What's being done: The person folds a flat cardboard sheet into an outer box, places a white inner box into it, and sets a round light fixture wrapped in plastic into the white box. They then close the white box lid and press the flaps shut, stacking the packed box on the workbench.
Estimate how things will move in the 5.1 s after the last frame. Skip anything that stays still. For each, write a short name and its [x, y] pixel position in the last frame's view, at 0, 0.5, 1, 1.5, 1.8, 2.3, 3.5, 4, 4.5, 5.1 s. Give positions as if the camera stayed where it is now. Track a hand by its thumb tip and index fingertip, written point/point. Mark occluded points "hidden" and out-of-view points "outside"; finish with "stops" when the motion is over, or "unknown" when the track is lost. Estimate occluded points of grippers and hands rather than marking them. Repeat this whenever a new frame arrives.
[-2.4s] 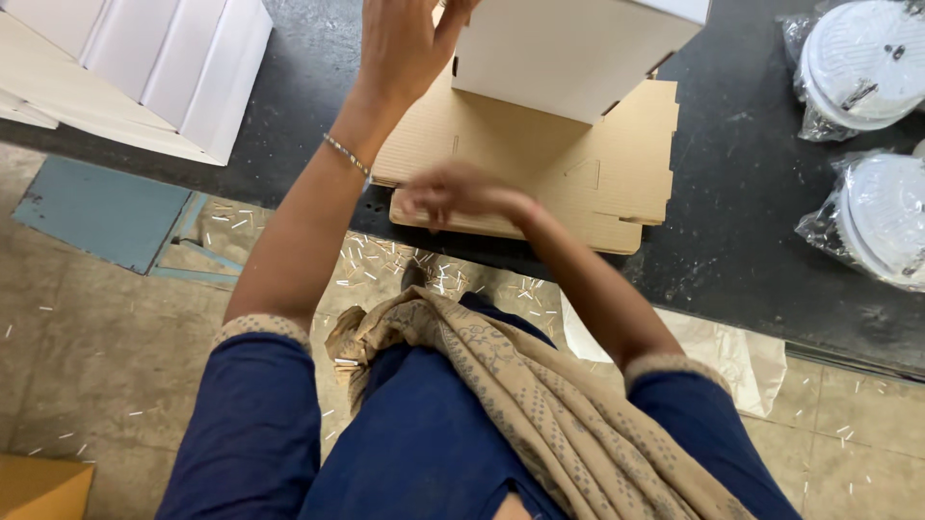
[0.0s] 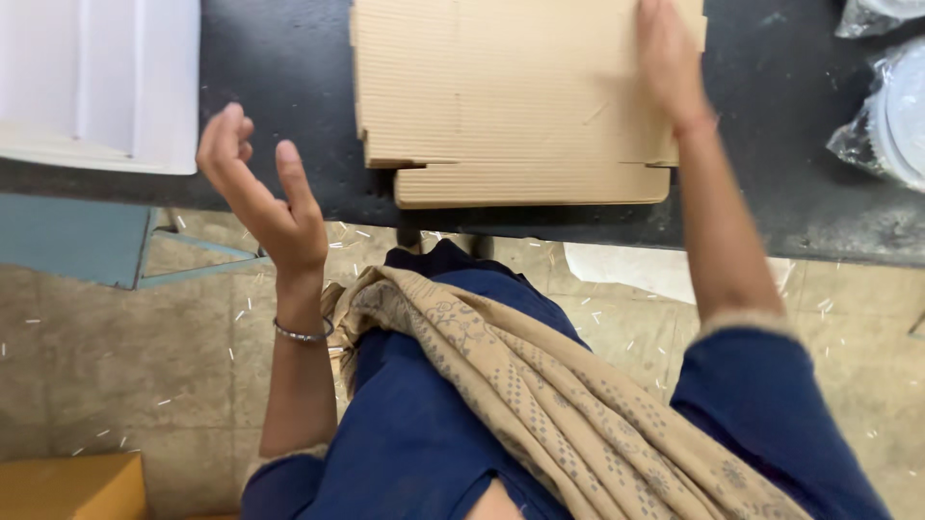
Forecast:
foldable cardboard box, white outside and brown inside: [520, 72] [520, 72] [455, 92] [498, 68] [488, 59] [485, 86] [488, 88] [488, 91] [479, 101] [477, 112]
left hand: [283, 142]/[241, 111] [319, 130]/[277, 99] [345, 126]/[280, 93] [359, 144]/[338, 120] [376, 127]/[369, 98] [491, 172]/[464, 118] [448, 49]/[430, 6] outside unknown
right hand: [632, 10]/outside [503, 159]/[529, 120] [628, 116]/[647, 81] [629, 124]/[626, 111] [606, 125]/[603, 111] [478, 162]/[509, 115] [532, 46]/[547, 7] outside/[553, 4] [669, 73]/[627, 77] [502, 241]/[508, 215]

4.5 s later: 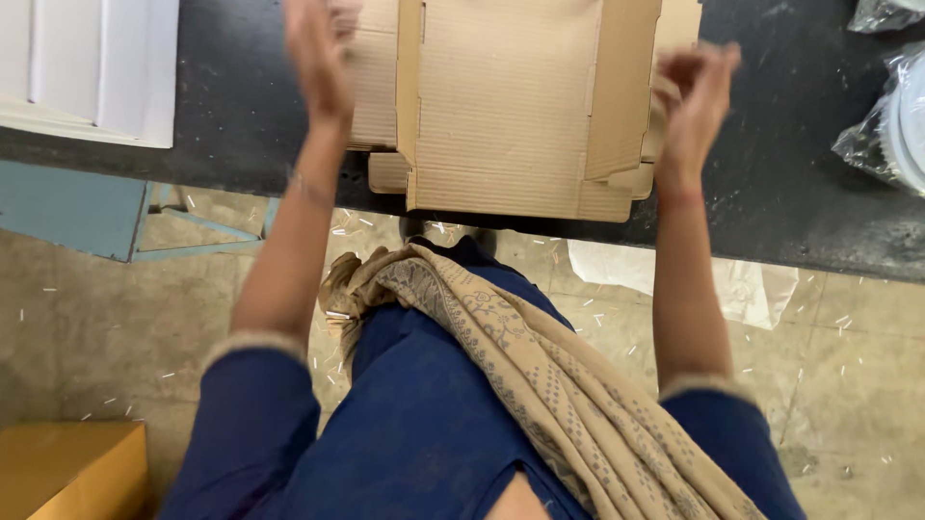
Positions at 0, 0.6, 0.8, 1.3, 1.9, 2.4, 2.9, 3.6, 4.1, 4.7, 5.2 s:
foldable cardboard box, white outside and brown inside: [506, 79] [503, 91] [507, 89] [523, 54] [523, 61] [545, 61] [559, 64] [530, 77] [534, 104] [532, 122] [532, 123]
right hand: [728, 50]/[676, 55] [523, 234]/[532, 204] [498, 224]/[487, 183] [533, 154]/[521, 146] [527, 155]/[519, 150] [545, 155]/[532, 152] [562, 159]/[550, 156] [520, 173]/[503, 158] [527, 209]/[507, 194] [532, 82]/[535, 23] [530, 84]/[531, 26]

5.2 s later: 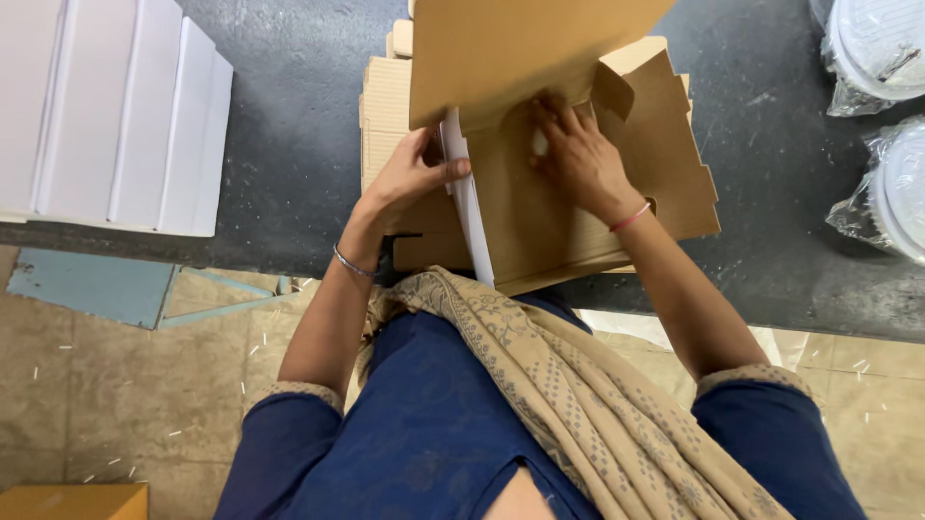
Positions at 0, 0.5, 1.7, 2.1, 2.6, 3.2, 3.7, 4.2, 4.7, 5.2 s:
foldable cardboard box, white outside and brown inside: [538, 191] [550, 182] [550, 181] [550, 160] [579, 131] [574, 118] [551, 116] [518, 92] [555, 103] [557, 113]
left hand: [471, 169]/[459, 109] [478, 156]/[458, 100] [475, 146]/[445, 110] [461, 134]/[436, 101] [557, 191]/[548, 143] [530, 166]/[522, 155] [461, 83]/[473, 78] [520, 193]/[522, 183] [545, 193]/[507, 157] [538, 225]/[514, 162]
right hand: [536, 160]/[536, 111] [551, 279]/[542, 268] [536, 283]/[535, 275] [494, 247]/[507, 215] [568, 194]/[568, 177] [557, 187]/[564, 182] [523, 201]/[518, 174] [622, 153]/[618, 149] [643, 193]/[632, 149] [649, 199]/[634, 164]

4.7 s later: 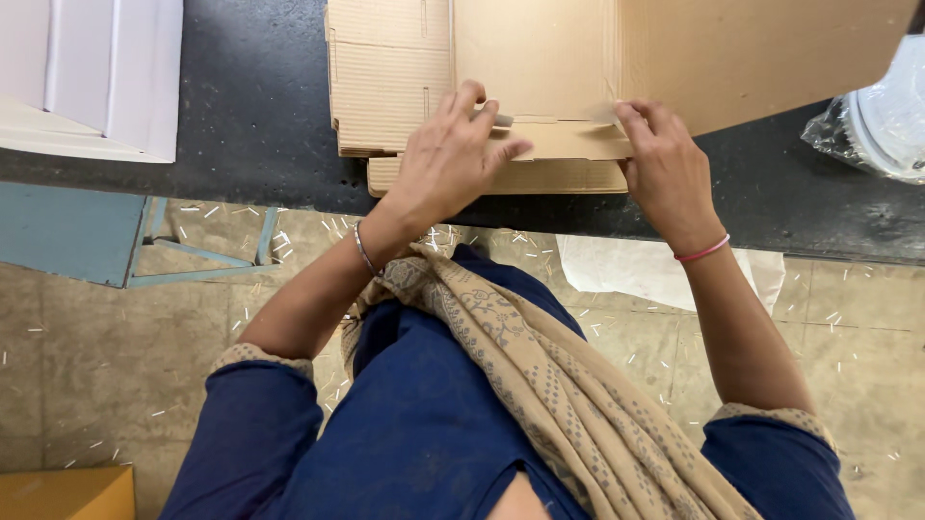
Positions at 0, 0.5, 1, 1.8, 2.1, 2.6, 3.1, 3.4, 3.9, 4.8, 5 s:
foldable cardboard box, white outside and brown inside: [538, 58] [540, 70] [539, 71] [540, 68] [543, 54] [536, 55] [530, 59] [529, 57] [528, 54] outside outside
left hand: [530, 155]/[488, 120] [523, 191]/[496, 124] [514, 170]/[502, 144] [518, 147]/[499, 143] [515, 107]/[500, 83] [525, 133]/[519, 104] [528, 116]/[507, 106] [529, 122]/[507, 111] [535, 111]/[510, 115] [529, 35]/[509, 38] [528, 43]/[507, 46]
right hand: [631, 154]/[619, 107] [637, 161]/[621, 123] [621, 153]/[590, 131] [628, 144]/[595, 133] [619, 96]/[594, 73] [566, 143]/[567, 96] [555, 122]/[556, 101] [552, 120]/[555, 106] [546, 119]/[564, 111] [512, 93]/[511, 100] [534, 138]/[533, 141]

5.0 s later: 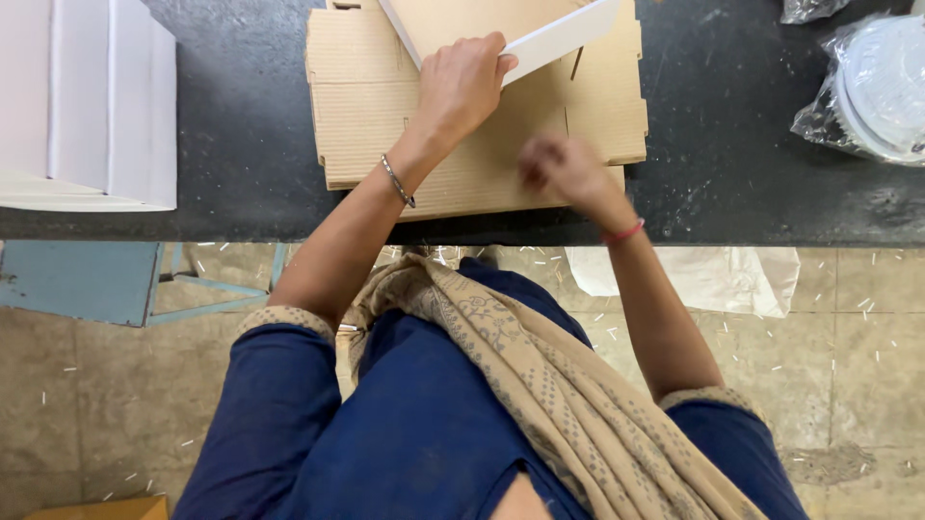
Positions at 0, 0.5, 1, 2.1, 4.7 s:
foldable cardboard box, white outside and brown inside: [494, 17] [492, 20] [514, 57] [501, 89] [539, 93]
left hand: [512, 57]/[492, 62] [512, 54]/[492, 61] [563, 131]/[564, 72] [505, 155]/[521, 141] unknown
right hand: [527, 149]/[527, 152] [534, 113]/[530, 114] [643, 217]/[644, 210] [565, 174]/[560, 153] outside

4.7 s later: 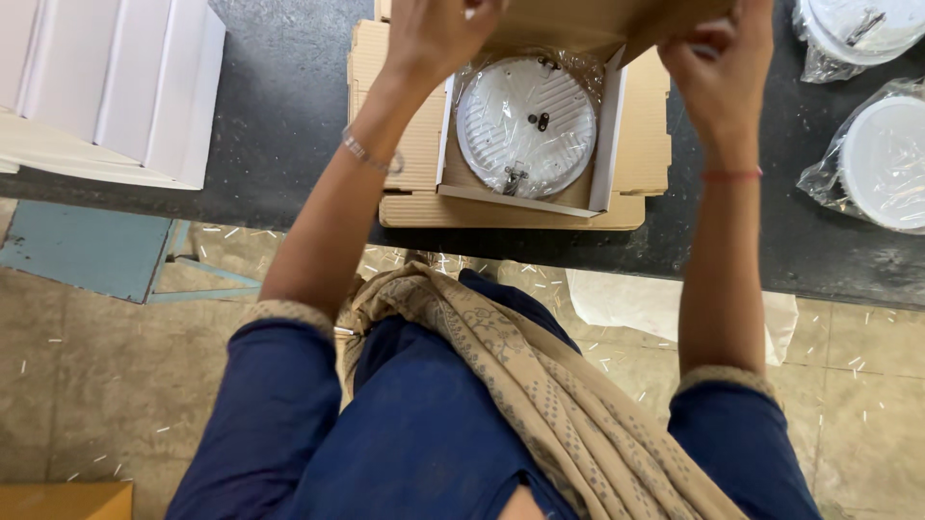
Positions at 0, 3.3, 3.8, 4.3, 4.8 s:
foldable cardboard box, white outside and brown inside: [529, 127] [569, 17] [564, 29] [572, 19] [579, 5]
right hand: [678, 35]/[703, 1] outside [712, 3]/[719, 0] [689, 30]/outside [645, 10]/outside

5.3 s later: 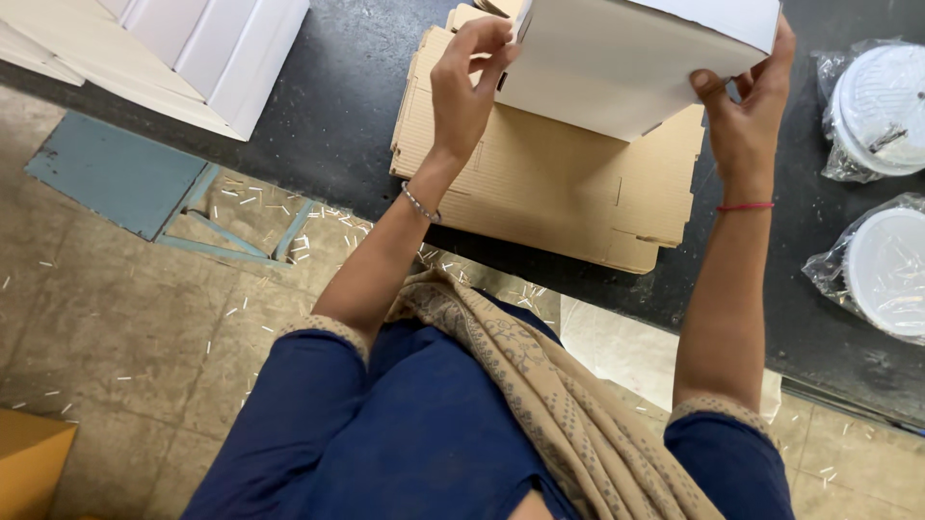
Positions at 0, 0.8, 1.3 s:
foldable cardboard box, white outside and brown inside: [629, 61] [623, 66] [611, 110]
left hand: [510, 49]/[503, 36] [496, 134]/[485, 92] [497, 159]/[573, 166]
right hand: [688, 74]/[759, 14] [690, 69]/[756, 14] [705, 176]/[721, 108]

